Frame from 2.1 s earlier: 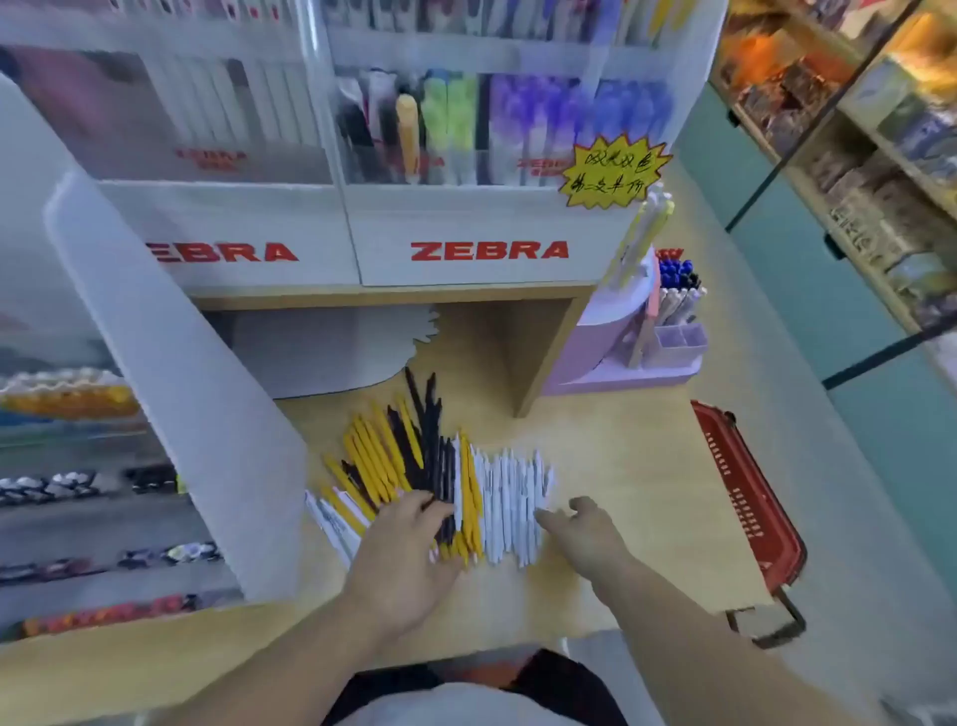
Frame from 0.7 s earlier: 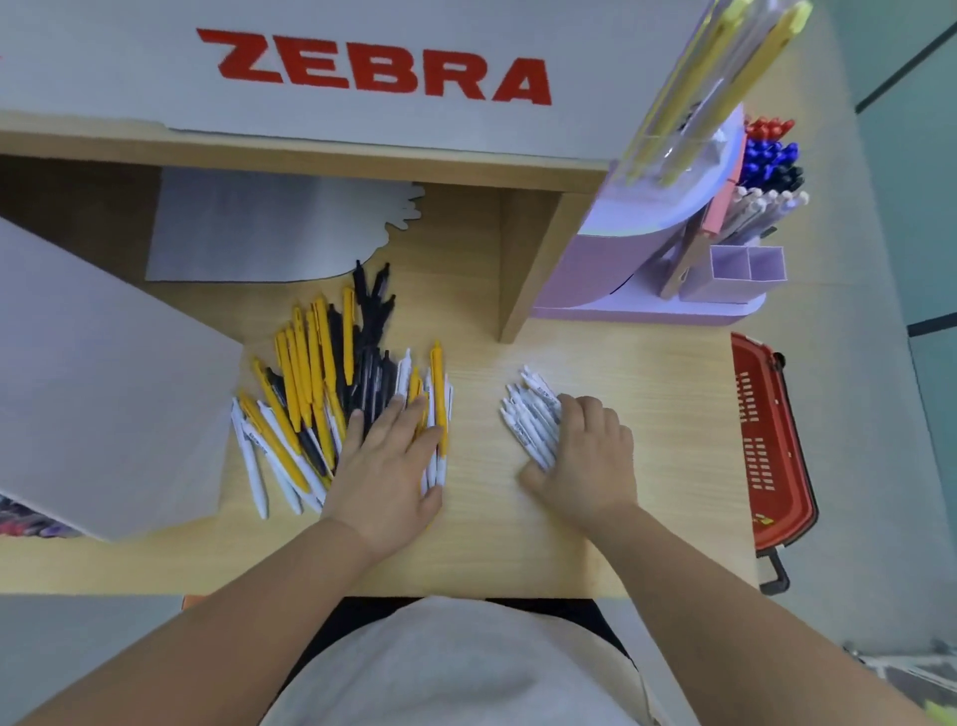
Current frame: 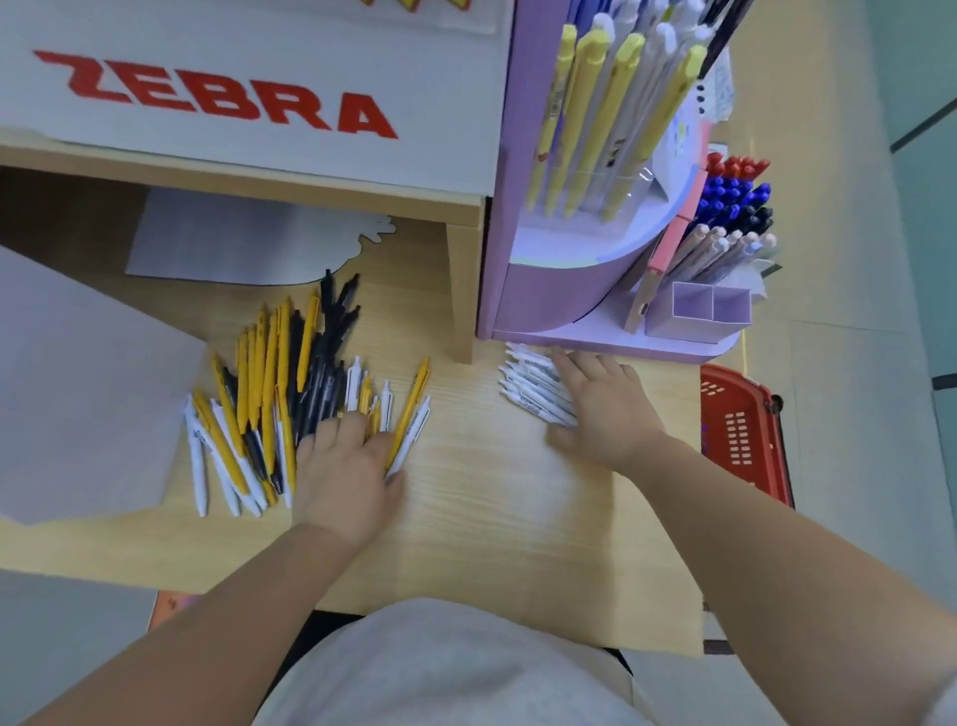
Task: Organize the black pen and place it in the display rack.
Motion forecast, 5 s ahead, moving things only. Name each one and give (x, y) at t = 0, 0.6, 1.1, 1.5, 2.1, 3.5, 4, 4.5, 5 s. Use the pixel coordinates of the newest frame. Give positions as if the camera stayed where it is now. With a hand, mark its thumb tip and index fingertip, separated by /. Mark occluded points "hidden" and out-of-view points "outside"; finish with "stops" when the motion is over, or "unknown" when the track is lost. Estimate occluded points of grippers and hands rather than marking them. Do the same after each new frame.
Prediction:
bunch of white pens: (544, 386) (571, 379) stops
white pen: (410, 434) (410, 434) (421, 455) (448, 451) (425, 418) (577, 425) (610, 425) stops
white pen: (353, 389) (353, 389) (364, 409) (353, 404) (309, 429) (546, 433) stops
few white pens: hidden hidden hidden hidden hidden (368, 445) (368, 445) (355, 445) (342, 440)
bunch of yellow pens: hidden hidden hidden hidden hidden (350, 440) (350, 440) (319, 444) (296, 440)
left hand: (392, 486)/(378, 452) (391, 473)/(378, 457) (357, 454)/(340, 453) (333, 446)/(328, 463) (295, 479)/(298, 483) (539, 446)/(546, 441) (370, 472)/(339, 467) (301, 456)/(287, 469) (287, 456)/(268, 469)
right hand: (553, 429)/(555, 348) (526, 450)/(530, 410) (401, 475)/(404, 465) (441, 464)/(443, 464) (385, 434)/(398, 442) (597, 427)/(602, 438) (384, 459)/(380, 438) (344, 437)/(369, 426) (333, 444)/(356, 449)

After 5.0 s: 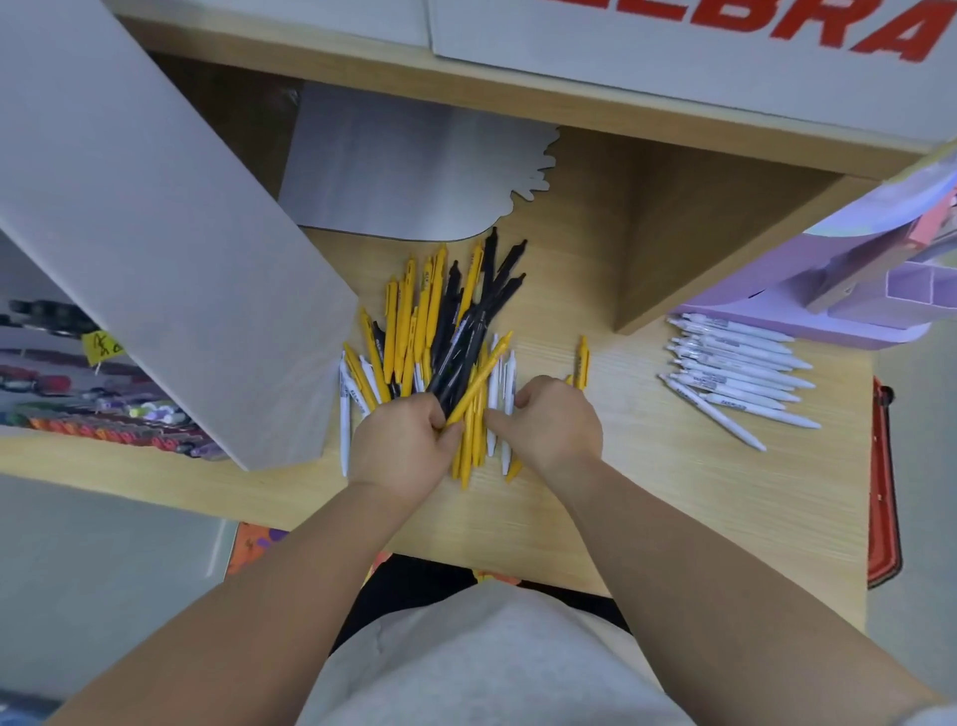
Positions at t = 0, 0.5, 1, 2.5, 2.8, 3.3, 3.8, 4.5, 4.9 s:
few white pens: (502, 407) (523, 396) (537, 396) (733, 416) stops
pair of yellow pens: (550, 409) (588, 419) (593, 418) (632, 473) (657, 504) (671, 503) (689, 523) (693, 497) (693, 497)
bunch of yellow pens: (474, 404) (486, 406) (492, 405) (491, 409) (491, 409) (491, 409) (491, 409) (500, 392) (525, 416)
left hand: (457, 419)/(440, 431) (464, 420)/(447, 443) (468, 430)/(453, 442) (627, 517)/(611, 494) (658, 527)/(649, 504) (672, 512)/(656, 496) (676, 519)/(669, 499) (483, 425)/(471, 431) (500, 436)/(500, 425)
right hand: (496, 410)/(517, 417) (508, 406)/(534, 422) (535, 406)/(552, 421) (638, 466)/(644, 473) (670, 509)/(678, 518) (681, 506)/(696, 519) (698, 530)/(709, 542) (489, 406)/(503, 407) (513, 419)/(531, 429)

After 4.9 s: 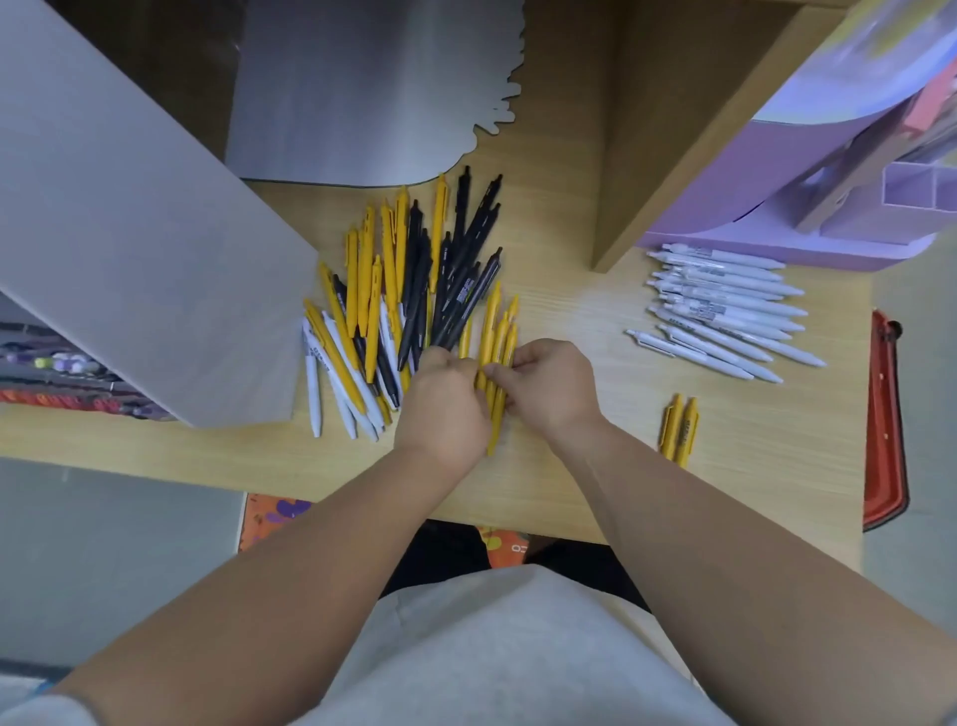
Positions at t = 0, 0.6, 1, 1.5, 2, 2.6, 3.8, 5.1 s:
pair of yellow pens: (677, 436) (677, 436) (678, 465) (679, 459) (665, 471) hidden hidden hidden
bunch of yellow pens: (496, 362) (572, 395) (641, 449) (650, 454) (635, 459) (577, 499) stops
left hand: (472, 385)/(473, 375) (560, 398)/(549, 386) (619, 464)/(604, 430) (628, 444)/(612, 426) (491, 391)/(471, 370) (357, 389)/(336, 380) (354, 339)/(346, 315) (352, 300)/(362, 295)
right hand: (486, 368)/(504, 376) (567, 391)/(587, 403) (667, 430)/(682, 424) (669, 447)/(678, 425) (623, 381)/(641, 358) (379, 323)/(357, 281) (383, 276)/(430, 295) (361, 293)/(385, 312)

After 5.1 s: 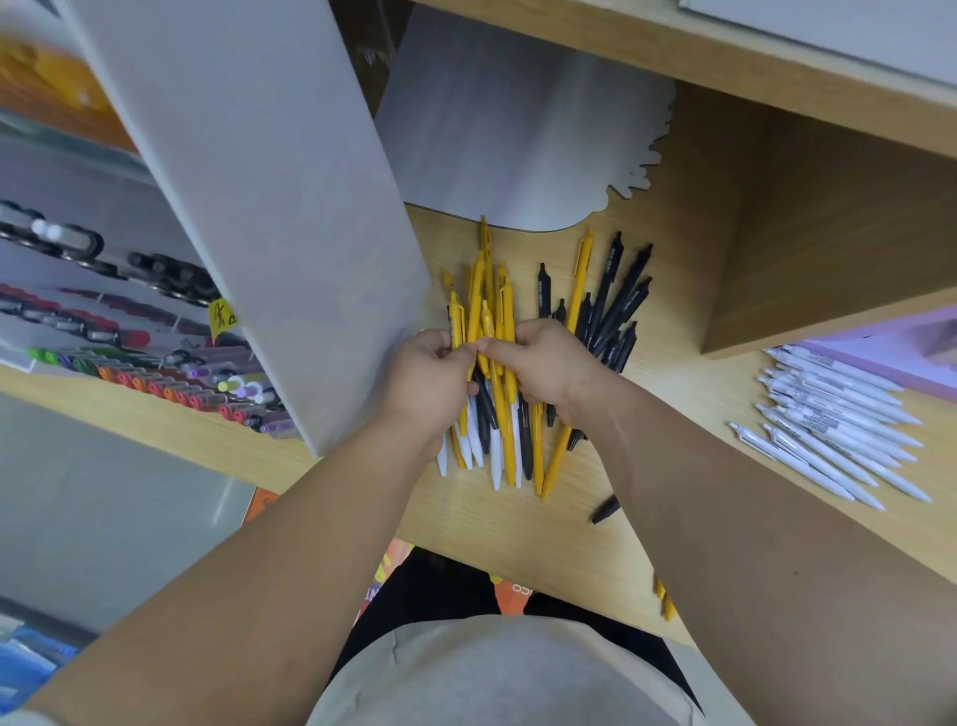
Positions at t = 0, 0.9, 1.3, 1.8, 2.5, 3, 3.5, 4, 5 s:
bunch of yellow pens: (664, 596) (664, 596) (664, 596) (746, 566) (741, 555) (744, 554) (738, 550) (752, 552) (766, 539)
bunch of yellow pens: (484, 337) (592, 447) (729, 536) (734, 541) (739, 540) (740, 543) (731, 547) (747, 549) (766, 539)
few yellow pens: hidden hidden hidden hidden hidden hidden hidden (545, 438) (528, 409)
left hand: (466, 341)/(473, 336) (587, 466)/(604, 451) (670, 557)/(694, 538) (677, 521)/(668, 508) (716, 516)/(679, 476) (706, 503)/(674, 478) (710, 531)/(687, 492) (740, 564)/(720, 524) (535, 444)/(515, 414)
right hand: (477, 337)/(492, 358) (593, 465)/(588, 488) (758, 564)/(795, 603) (781, 579)/(814, 589) (743, 610)/(781, 601) (757, 550)/(773, 572) (764, 560)/(784, 578) (788, 570)/(805, 578) (594, 463)/(598, 459)

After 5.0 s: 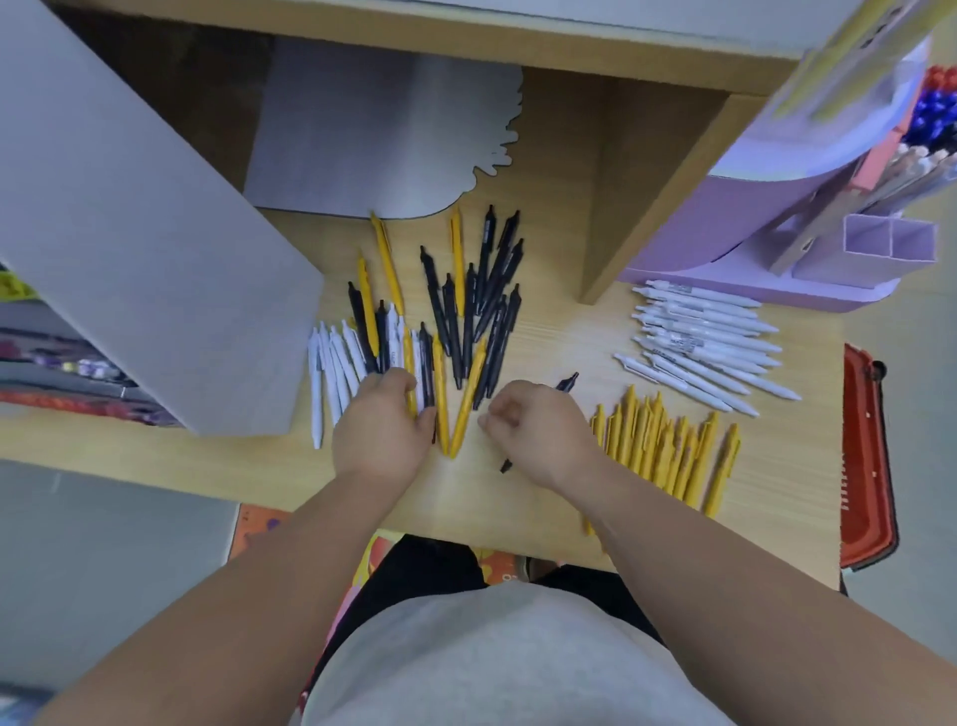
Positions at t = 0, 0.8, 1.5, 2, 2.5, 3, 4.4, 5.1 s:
few yellow pens: (410, 370) (388, 359) (361, 284) (342, 260) (328, 263) (295, 360) (313, 351) (311, 352)
few yellow pens: (467, 398) (453, 380) (438, 377) (438, 367) (463, 232) (397, 226) (360, 309) (363, 310)
left hand: (431, 405)/(412, 382) (391, 388)/(378, 400) (369, 322)/(363, 333) (354, 311)/(365, 305) (343, 285)/(360, 297) (326, 380)/(342, 388) (350, 382)/(346, 388) (357, 386)/(340, 392)
right hand: (483, 411)/(493, 409) (446, 418)/(464, 427) (429, 397)/(450, 415) (436, 394)/(456, 408) (452, 243)/(467, 262) (395, 246)/(410, 252) (365, 343)/(378, 350) (356, 347)/(380, 346)

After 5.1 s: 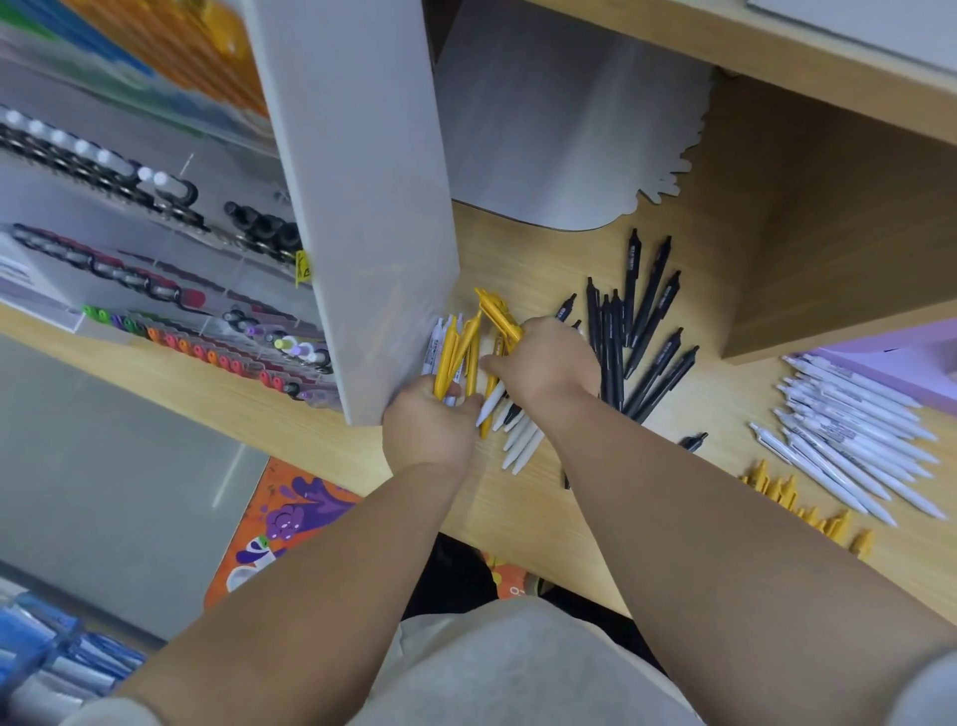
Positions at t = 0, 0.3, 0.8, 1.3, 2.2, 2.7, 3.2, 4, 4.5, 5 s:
bunch of yellow pens: (804, 506) (804, 506) (804, 506) (804, 506) (795, 576) (773, 564) (778, 507) stops
few yellow pens: (455, 356) (463, 365) (495, 359) (720, 502) (726, 530) (723, 531) hidden hidden hidden hidden
few yellow pens: (501, 319) (522, 325) (660, 412) (852, 573) (851, 599) (842, 586) hidden hidden hidden hidden
bunch of white and black pens: hidden hidden hidden (525, 392) (525, 392) (525, 392) (525, 392) (502, 369) (517, 373) (509, 369)
left hand: (478, 396)/(466, 400) (468, 399)/(467, 400) (507, 391)/(506, 403) (707, 521)/(699, 533) (734, 534)/(701, 487) (727, 528)/(698, 498) (461, 430)/(429, 396) (494, 403)/(472, 392) (510, 396)/(472, 376) (484, 399)/(462, 382)
right hand: (486, 355)/(516, 363) (504, 348)/(520, 362) (630, 414)/(636, 431) (809, 573)/(829, 607) (850, 579)/(877, 591) (861, 553)/(876, 550) (575, 420)/(582, 447) (509, 373)/(539, 389) (530, 386)/(552, 396) (503, 380)/(550, 378)

